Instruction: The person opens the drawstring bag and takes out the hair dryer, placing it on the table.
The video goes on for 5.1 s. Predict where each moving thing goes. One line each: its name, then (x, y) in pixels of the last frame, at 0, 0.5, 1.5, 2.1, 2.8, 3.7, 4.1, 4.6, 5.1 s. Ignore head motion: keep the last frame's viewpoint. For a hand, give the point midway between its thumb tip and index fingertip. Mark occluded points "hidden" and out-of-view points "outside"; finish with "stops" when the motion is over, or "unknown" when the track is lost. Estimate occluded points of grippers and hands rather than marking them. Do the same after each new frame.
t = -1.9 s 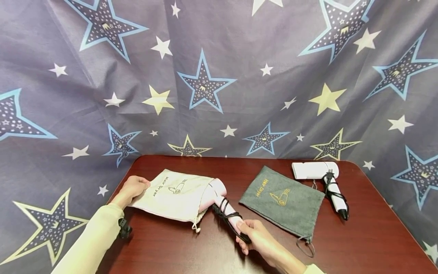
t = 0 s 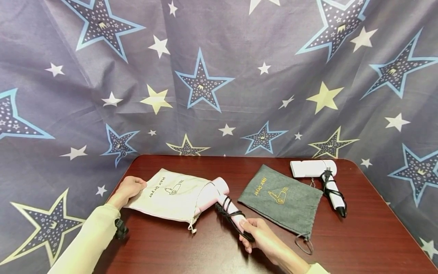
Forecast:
pink hair dryer with black cord: (222, 198) (224, 198) (226, 197) (228, 195) (231, 192) (233, 188) (231, 186) (229, 183) (228, 179)
left hand: (141, 185) (140, 186) (137, 185) (139, 182) (159, 188) (162, 198) stops
right hand: (233, 224) (234, 224) (237, 224) (239, 220) (242, 218) (242, 215) (238, 212) (233, 207) (229, 202)

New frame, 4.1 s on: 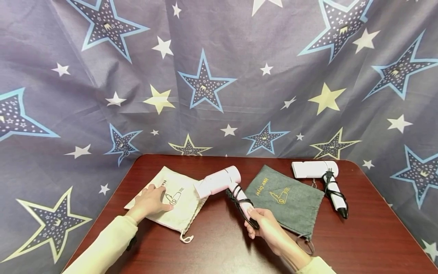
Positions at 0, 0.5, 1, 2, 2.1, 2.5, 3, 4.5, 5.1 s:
pink hair dryer with black cord: (233, 186) (231, 183) (230, 179) stops
right hand: (240, 212) (235, 207) (231, 202) (226, 195) (226, 195) (225, 196) (223, 201) (223, 206) (224, 205)

